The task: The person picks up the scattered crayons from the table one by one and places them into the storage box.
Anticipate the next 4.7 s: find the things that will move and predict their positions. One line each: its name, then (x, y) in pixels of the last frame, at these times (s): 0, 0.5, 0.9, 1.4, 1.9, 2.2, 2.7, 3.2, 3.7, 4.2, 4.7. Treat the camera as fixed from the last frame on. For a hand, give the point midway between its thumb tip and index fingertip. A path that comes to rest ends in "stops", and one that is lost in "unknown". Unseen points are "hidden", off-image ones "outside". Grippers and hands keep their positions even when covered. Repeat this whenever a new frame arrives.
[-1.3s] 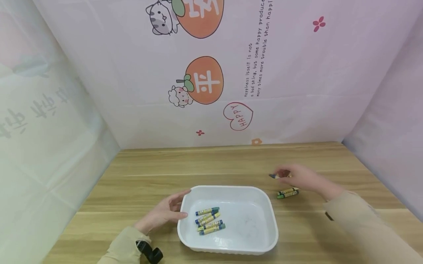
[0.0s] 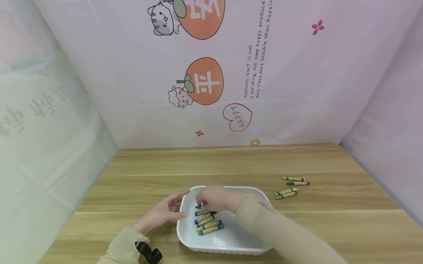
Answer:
light green crayon: (286, 195) (286, 195) (286, 195) (286, 195) (286, 195) (286, 195) (286, 195) (286, 194) (287, 197) (286, 199) (261, 184)
right hand: (204, 209) (204, 209) (203, 208) (206, 198) (236, 184) (264, 184) (286, 194) (289, 198) (291, 201) (289, 202) (260, 184)

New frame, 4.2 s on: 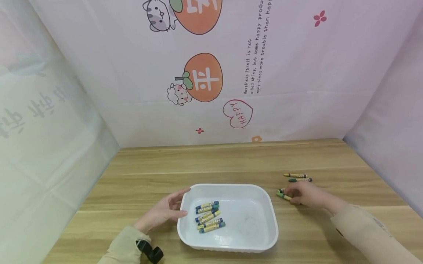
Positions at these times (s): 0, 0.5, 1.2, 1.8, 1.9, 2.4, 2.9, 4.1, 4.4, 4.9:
light green crayon: (288, 198) (262, 182) (230, 209) (231, 211) stops
right hand: (291, 199) (261, 182) (232, 209) (234, 213) (233, 211) (238, 194) (257, 189) (286, 190) stops

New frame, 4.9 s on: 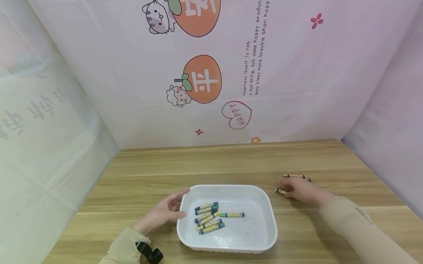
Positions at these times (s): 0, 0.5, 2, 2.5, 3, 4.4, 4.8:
yellow crayon: (284, 193) (268, 183) (229, 211) stops
right hand: (285, 194) (265, 183) (229, 211) (229, 200) (239, 188) (292, 182) (296, 183)

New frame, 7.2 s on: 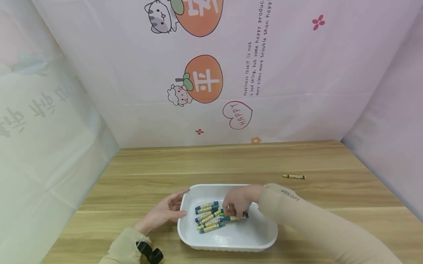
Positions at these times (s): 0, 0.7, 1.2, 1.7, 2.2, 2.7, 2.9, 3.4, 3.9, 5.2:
orange-yellow crayon: (294, 177) (294, 177) (294, 177) (294, 177) (294, 177) (294, 177) (294, 176) (292, 178) (281, 181) (231, 207)
right hand: (238, 219) (237, 218) (239, 207) (257, 195) (288, 177) (299, 175) (297, 177) (293, 179) (280, 179) (231, 208)

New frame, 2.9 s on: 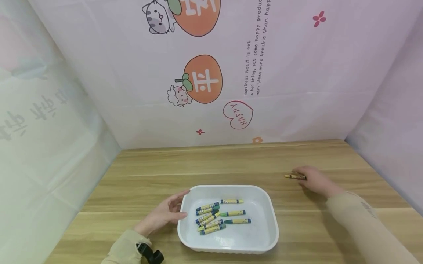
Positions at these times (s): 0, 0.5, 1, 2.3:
orange-yellow crayon: (295, 177) (293, 178) (282, 182) (231, 209)
right hand: (299, 177) (295, 179) (282, 180) (232, 209)

